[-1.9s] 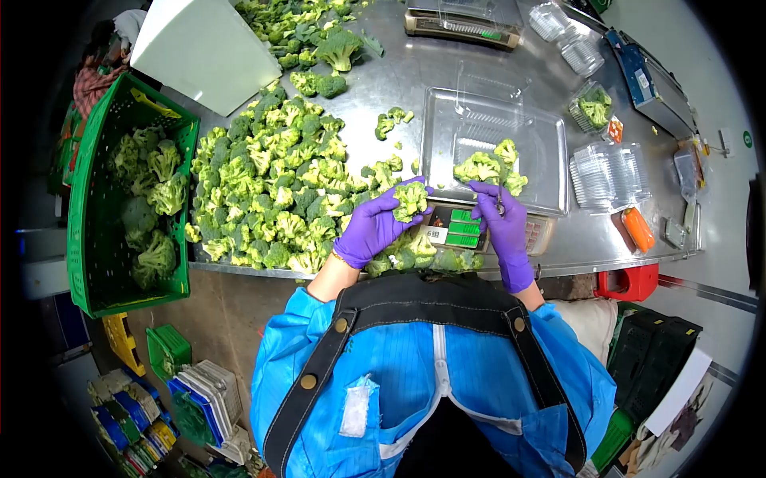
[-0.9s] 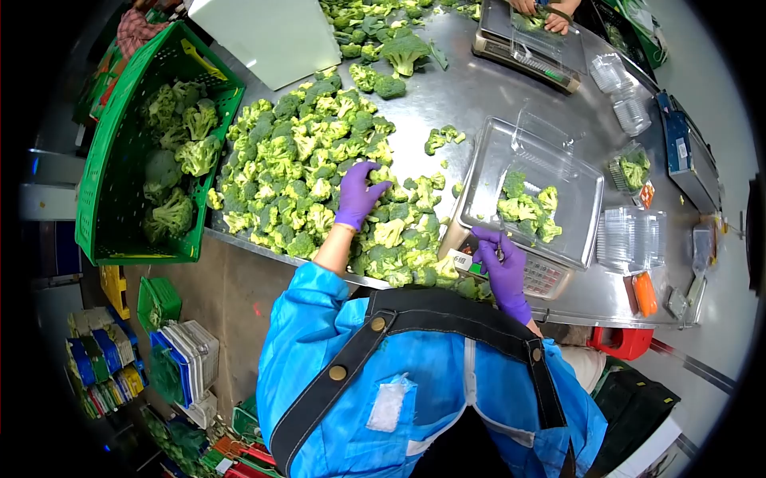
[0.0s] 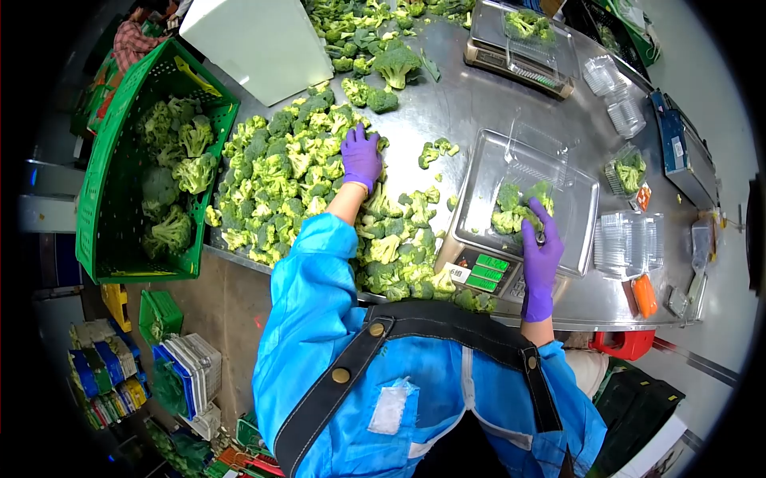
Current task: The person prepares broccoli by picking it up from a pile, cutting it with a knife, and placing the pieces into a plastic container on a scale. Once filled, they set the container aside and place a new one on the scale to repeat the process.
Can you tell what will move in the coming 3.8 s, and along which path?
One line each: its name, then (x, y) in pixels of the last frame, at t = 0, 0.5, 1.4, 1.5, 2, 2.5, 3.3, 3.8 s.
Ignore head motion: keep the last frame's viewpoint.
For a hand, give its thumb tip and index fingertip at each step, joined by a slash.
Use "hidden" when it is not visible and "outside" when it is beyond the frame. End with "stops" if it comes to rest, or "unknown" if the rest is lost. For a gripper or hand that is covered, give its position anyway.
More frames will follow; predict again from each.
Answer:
small knife with wooden handle: hidden hidden (584, 247) (587, 249) (571, 244) (543, 248) (575, 263) (578, 257)
round dark broccoli floret: hidden (349, 136) (524, 230) (524, 230) (524, 230) (524, 230) (566, 235) (569, 229)
left hand: (376, 152)/(375, 133) (352, 145)/(350, 127) (513, 235)/(529, 193) (498, 226)/(504, 180) (456, 223)/(457, 199) (386, 220)/(382, 205) (396, 225)/(397, 214) (398, 226)/(400, 216)
right hand: (525, 224)/(536, 201) (520, 230)/(522, 213) (559, 241)/(560, 228) (563, 242)/(564, 230) (548, 243)/(554, 227) (526, 243)/(544, 218) (560, 246)/(584, 227) (562, 241)/(587, 223)

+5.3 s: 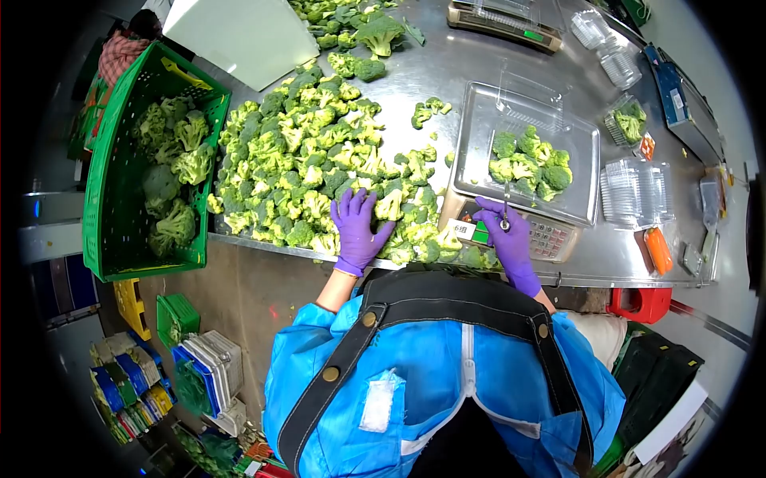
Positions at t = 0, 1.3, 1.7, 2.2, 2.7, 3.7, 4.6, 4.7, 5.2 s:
small knife with wooden handle: (505, 213) (565, 188) (564, 203) (499, 221) (573, 192) (546, 208) (553, 186) (554, 184) (557, 172)
broccoli floret: (388, 207) (529, 160) (529, 160) (529, 160) hidden hidden hidden hidden hidden
broccoli floret: hidden hidden (401, 191) (412, 192) (531, 158) (520, 160) (520, 160) (520, 160) hidden
small pale broccoli floret: hidden hidden hidden hidden hidden hidden (426, 210) (430, 209) (525, 158)
left hand: (391, 224)/(374, 194) (403, 203)/(399, 184) (403, 205)/(403, 175) (395, 189)/(411, 178) (418, 190)/(427, 178) (380, 200)/(386, 182) (365, 202)/(357, 189) (359, 194)/(346, 183) (361, 204)/(352, 180)
right hand: (483, 215)/(480, 200) (548, 177)/(560, 156) (537, 195)/(538, 181) (477, 216)/(480, 193) (534, 183)/(546, 165) (526, 197)/(527, 180) (430, 219)/(432, 202) (435, 217)/(438, 200) (524, 173)/(531, 159)

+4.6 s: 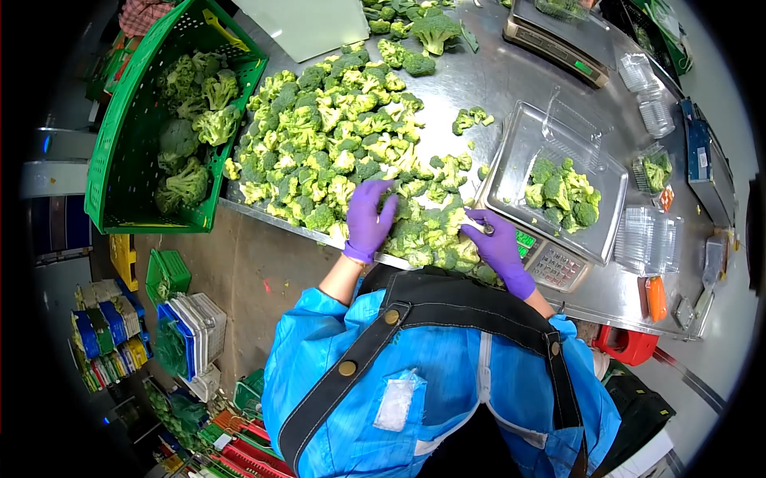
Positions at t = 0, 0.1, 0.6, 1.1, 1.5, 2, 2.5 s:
small knife with wooden handle: (583, 223) (585, 221) (590, 211) (548, 215) (510, 221) (604, 230) (613, 249)
small pale broccoli floret: (457, 220) (461, 220) (563, 190) (559, 192) (559, 192) hidden hidden
long-stemmed broccoli floret: hidden hidden (376, 167) (454, 184) (476, 201) (556, 166) (557, 153)
left hand: (397, 199)/(392, 185) (391, 190)/(380, 176) (389, 199)/(384, 173) (444, 184)/(457, 169) (474, 214)/(481, 186) (559, 182)/(549, 142) (475, 160)/(461, 128)
right hand: (460, 230)/(464, 213) (466, 229)/(470, 212) (561, 205)/(569, 192) (551, 225)/(557, 205) (509, 229)/(518, 202) (582, 226)/(585, 214) (601, 234)/(599, 221)

